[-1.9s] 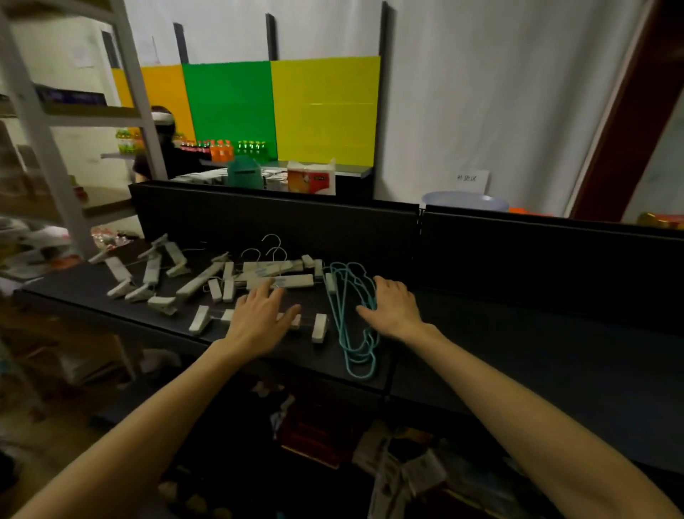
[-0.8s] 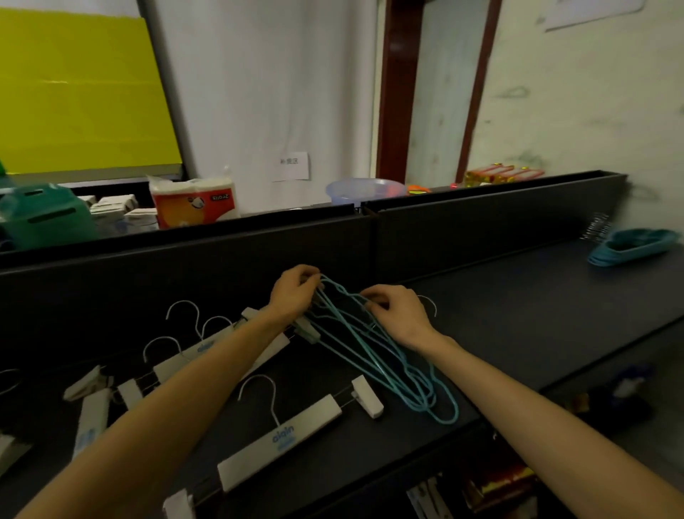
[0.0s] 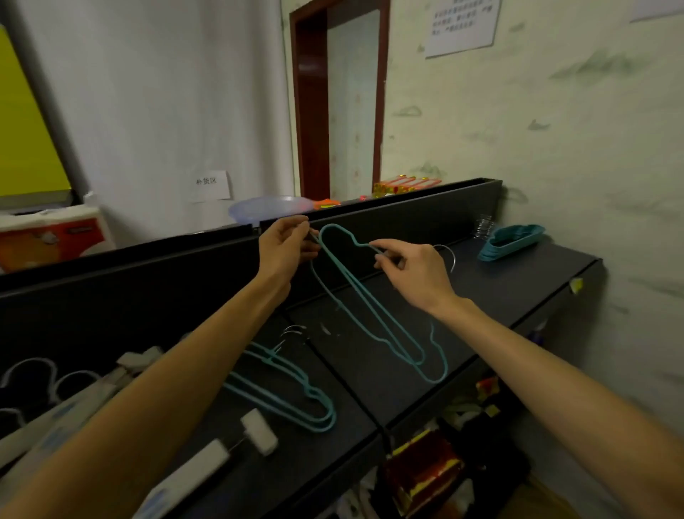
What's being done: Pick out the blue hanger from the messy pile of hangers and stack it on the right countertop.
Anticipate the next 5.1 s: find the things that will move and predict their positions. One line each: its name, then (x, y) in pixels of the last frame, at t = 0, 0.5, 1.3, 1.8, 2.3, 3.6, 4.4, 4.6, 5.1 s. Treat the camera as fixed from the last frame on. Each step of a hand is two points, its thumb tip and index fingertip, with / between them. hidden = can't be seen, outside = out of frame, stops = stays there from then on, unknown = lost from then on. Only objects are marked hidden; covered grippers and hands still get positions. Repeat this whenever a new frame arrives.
teal clothes hanger: (383, 300) (538, 256) (539, 231) (525, 226) (533, 226) (539, 225) stops
teal clothes hanger: (366, 302) (464, 228) (435, 231) (457, 244) (481, 241) (485, 251) (508, 227) (506, 226) (526, 212)
left hand: (304, 227)/(308, 222) (467, 156)/(470, 150) (501, 226)/(480, 236) (485, 228)/(476, 234) (498, 235)/(491, 237) (499, 235)/(487, 240) (465, 179)/(476, 183) (455, 196)/(470, 197) (499, 213)/(492, 212)
right hand: (380, 255)/(372, 240) (532, 221)/(526, 211) (514, 224)/(504, 224) (497, 226)/(490, 227) (499, 229)/(492, 230) (501, 231)/(485, 222) (543, 198)/(530, 222) (546, 201)/(532, 229) (534, 210)/(530, 210)

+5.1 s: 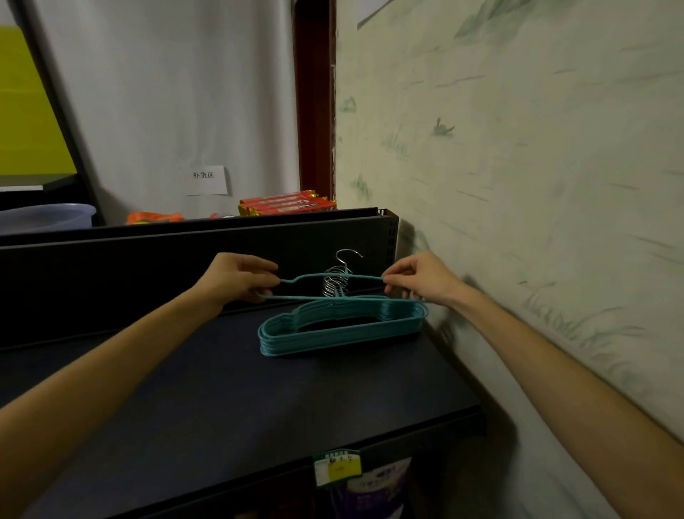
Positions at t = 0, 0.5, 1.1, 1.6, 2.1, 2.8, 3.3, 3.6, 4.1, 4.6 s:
teal clothes hanger: (337, 287) (339, 313) (339, 312) (338, 312) (336, 317) stops
left hand: (278, 281)/(278, 275) (282, 313)/(285, 308) (286, 314)/(284, 312) (282, 318)/(281, 317) (231, 327)/(226, 312) outside outside outside outside outside
right hand: (386, 280)/(382, 280) (378, 294)/(375, 292) (376, 297)/(372, 292) (375, 303)/(370, 297) (337, 290)/(351, 259) outside outside outside outside outside

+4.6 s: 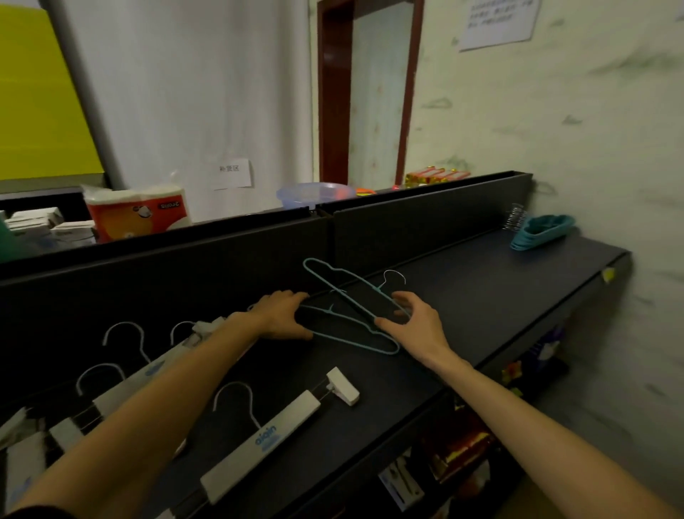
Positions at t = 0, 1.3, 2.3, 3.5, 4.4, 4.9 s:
teal clothes hanger: (358, 289) (590, 233) (544, 219) (552, 220) (558, 223) hidden
teal clothes hanger: (337, 329) (558, 178) (536, 186) (547, 198) (554, 217) (542, 223)
left hand: (312, 331)/(307, 290) (567, 195)/(518, 198) (542, 197)/(509, 190) (558, 206)/(519, 196) (569, 223)/(537, 214) (560, 227)/(530, 217)
right hand: (378, 319)/(395, 292) (622, 252)/(621, 219) (564, 218)/(544, 202) (566, 224)/(549, 205) (572, 213)/(559, 192) (561, 227)/(539, 212)

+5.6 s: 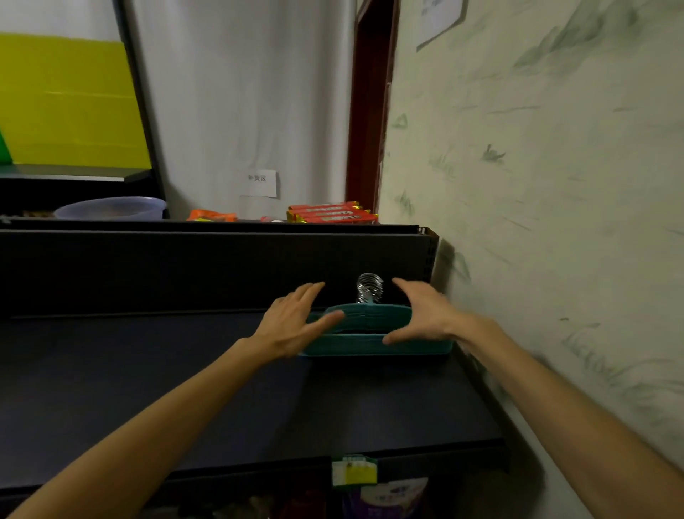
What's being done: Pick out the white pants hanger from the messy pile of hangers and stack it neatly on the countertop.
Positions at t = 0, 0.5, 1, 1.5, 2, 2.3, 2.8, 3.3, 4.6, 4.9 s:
white pants hanger with clips: hidden outside outside outside outside outside (48, 410) (164, 349) (170, 336) (174, 333)
white pants hanger with clips: hidden outside outside outside outside outside (53, 354) (167, 322) (176, 311) (176, 311)
left hand: (330, 314)/(315, 283) outside outside outside outside outside (1, 359)/(20, 347) (125, 321)/(138, 312) (86, 334)/(93, 321) (91, 333)/(97, 321)
right hand: (376, 331)/(392, 277) outside/(44, 307) outside outside outside outside (35, 432)/(56, 405) (164, 362)/(172, 342) (227, 331)/(241, 319) (228, 326)/(237, 319)

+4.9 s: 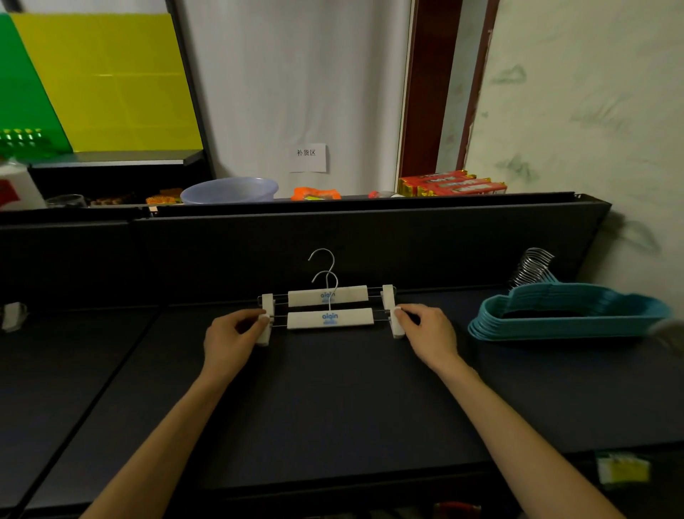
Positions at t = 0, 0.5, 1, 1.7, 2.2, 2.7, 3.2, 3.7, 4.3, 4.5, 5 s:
white pants hanger with clips: outside outside outside outside outside outside outside (166, 421) (329, 378) (342, 390) (406, 361)
white pants hanger with clips: outside outside outside outside outside outside outside (167, 408) (323, 338) (340, 342) (316, 351)
left hand: (263, 320)/(262, 308) (260, 313)/(255, 296) (31, 387)/(30, 353) outside outside outside outside (95, 411)/(104, 408) (256, 346)/(258, 345) (269, 349)/(273, 349) (253, 362)/(259, 343)
right hand: (399, 310)/(399, 302) (401, 303)/(405, 291) (205, 354)/(225, 306) outside outside outside outside (181, 442)/(177, 403) (346, 397)/(341, 364) (356, 408)/(350, 383) (415, 379)/(421, 352)

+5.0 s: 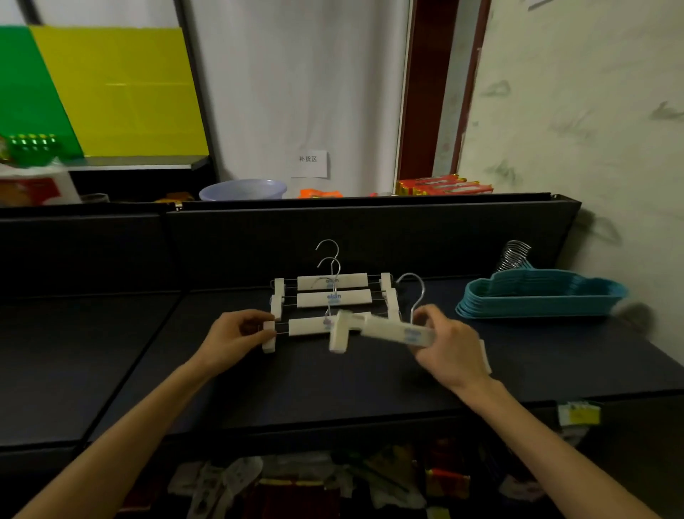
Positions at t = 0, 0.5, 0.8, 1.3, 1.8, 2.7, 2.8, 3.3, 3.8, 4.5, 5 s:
white pants hanger with clips: (401, 332) (391, 324) (390, 320) (381, 333) (334, 349) (336, 333) (337, 333) (337, 334) (337, 334) hidden hidden
left hand: (270, 332)/(275, 317) (273, 330)/(274, 310) (275, 323)/(272, 304) (269, 310)/(267, 300) (273, 355)/(277, 333) (273, 343)/(269, 324) (274, 344)/(268, 325) (262, 328)/(252, 304) outside outside outside
right hand: (409, 346)/(414, 323) (396, 332)/(399, 301) (396, 327)/(400, 299) (374, 341)/(390, 318) (355, 349)/(364, 309) (403, 334)/(403, 321) (402, 333)/(404, 319) (369, 312)/(384, 288) (10, 359)/(36, 312) outside outside

